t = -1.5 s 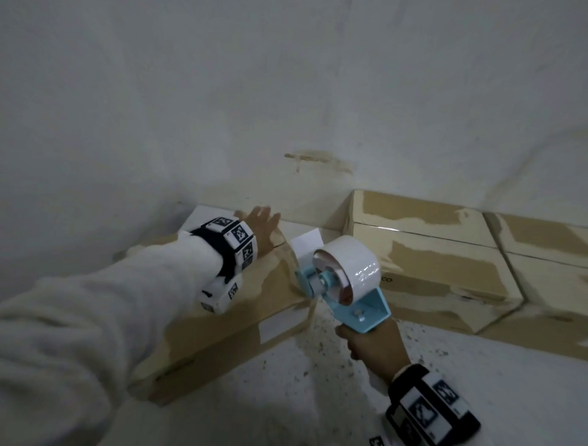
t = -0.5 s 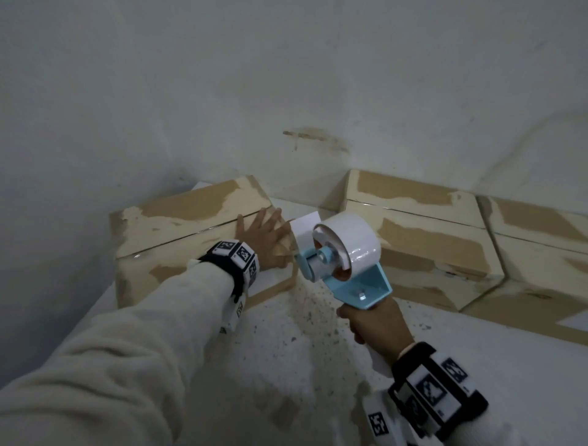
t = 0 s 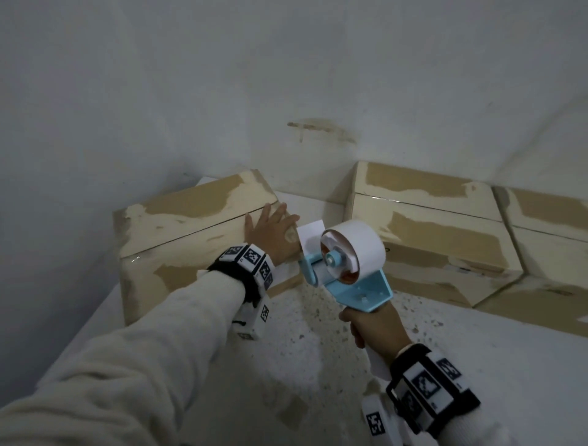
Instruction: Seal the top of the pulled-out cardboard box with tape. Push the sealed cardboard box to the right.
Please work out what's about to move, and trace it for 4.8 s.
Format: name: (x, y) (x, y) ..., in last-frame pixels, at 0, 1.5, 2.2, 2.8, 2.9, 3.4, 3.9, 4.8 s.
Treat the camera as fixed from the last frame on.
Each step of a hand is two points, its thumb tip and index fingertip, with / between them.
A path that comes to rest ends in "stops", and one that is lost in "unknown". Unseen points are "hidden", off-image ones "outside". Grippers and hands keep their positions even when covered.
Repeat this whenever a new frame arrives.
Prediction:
cardboard box with white label: (200, 246) (200, 246) (200, 246) (200, 246) (200, 246) (210, 244) (231, 247) (238, 258)
blue tape dispenser with tape roll: (347, 266) (343, 254) (341, 250) (336, 248) (340, 250) (361, 279) (344, 346) (355, 343)
left hand: (304, 240)/(298, 213) (303, 242)/(301, 215) (302, 247)/(300, 219) (294, 241)/(295, 212) (294, 236)/(296, 214) (317, 245)/(298, 212) (327, 278)/(313, 225) (192, 254)/(176, 231)
right hand: (344, 318)/(347, 309) (340, 310)/(357, 304) (352, 307)/(356, 298) (343, 302)/(349, 295) (346, 307)/(355, 300) (374, 321)/(374, 314) (377, 355)/(368, 330) (300, 252)/(306, 229)

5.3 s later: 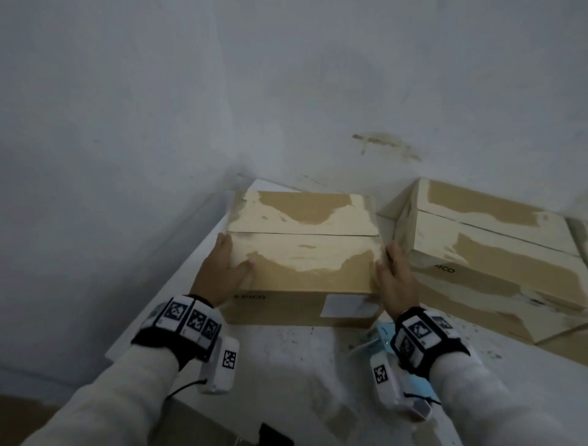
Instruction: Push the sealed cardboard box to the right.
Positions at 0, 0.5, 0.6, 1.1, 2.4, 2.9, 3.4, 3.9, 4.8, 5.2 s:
cardboard box with white label: (301, 258) (300, 263) (298, 264) (296, 261) (303, 259) (302, 260) (302, 261) (301, 261) (298, 243) (299, 242)
left hand: (252, 257)/(235, 235) (233, 238)/(231, 227) (237, 239)/(231, 220) (243, 225)/(241, 207) (248, 191)/(247, 195) (248, 201)/(254, 202) (248, 201)/(251, 208) (249, 203)/(251, 201) (260, 232)/(249, 197) (254, 247)/(227, 213)
right hand: (379, 259)/(390, 241) (386, 257)/(388, 242) (385, 257)/(383, 241) (373, 238)/(373, 225) (373, 208)/(365, 204) (375, 215)/(374, 217) (375, 215)/(373, 230) (363, 226)/(372, 225) (349, 234)/(372, 214) (333, 275)/(377, 235)

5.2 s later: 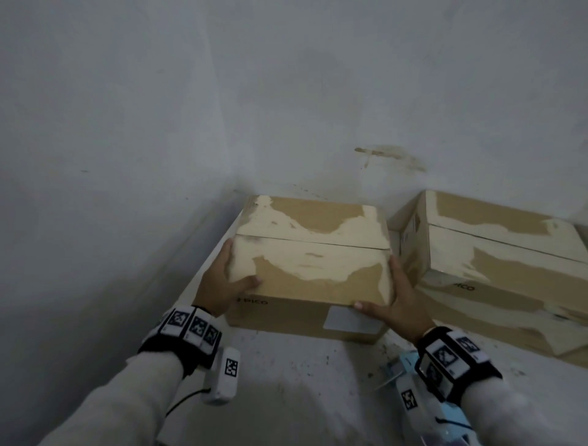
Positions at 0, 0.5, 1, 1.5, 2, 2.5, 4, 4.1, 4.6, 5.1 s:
left hand: (262, 275)/(229, 238) (258, 263)/(229, 251) (223, 280)/(226, 278) (214, 279)/(211, 290) (217, 271)/(223, 282) (220, 268)/(218, 267) (231, 262)/(229, 241) (231, 261)/(229, 242) (254, 253)/(230, 231) (267, 257)/(242, 230)
right hand: (353, 305)/(391, 254) (359, 297)/(394, 259) (390, 302)/(395, 287) (400, 306)/(407, 308) (398, 307)/(398, 303) (399, 303)/(398, 298) (393, 276)/(395, 255) (390, 276)/(395, 257) (385, 265)/(389, 256) (369, 263)/(381, 244)

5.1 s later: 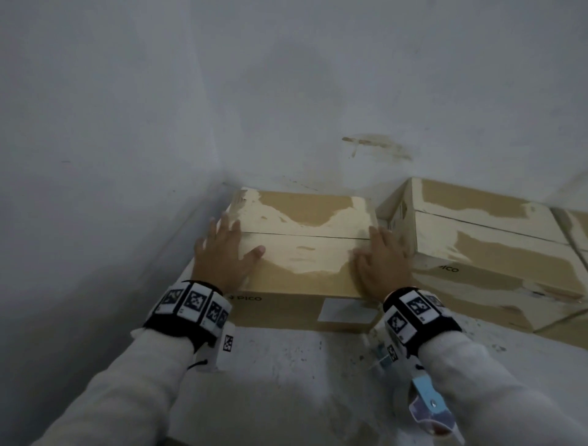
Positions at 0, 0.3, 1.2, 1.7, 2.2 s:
cardboard box with white label: (302, 259) (302, 258) (306, 258) (330, 230) (338, 212)
left hand: (260, 246)/(234, 220) (310, 266)/(291, 231) (294, 274)/(265, 235) (305, 265)/(305, 208) (314, 246)/(316, 193)
right hand: (360, 249)/(371, 230) (294, 266)/(295, 237) (338, 284)/(352, 241) (345, 266)/(364, 232) (355, 249)/(371, 208)

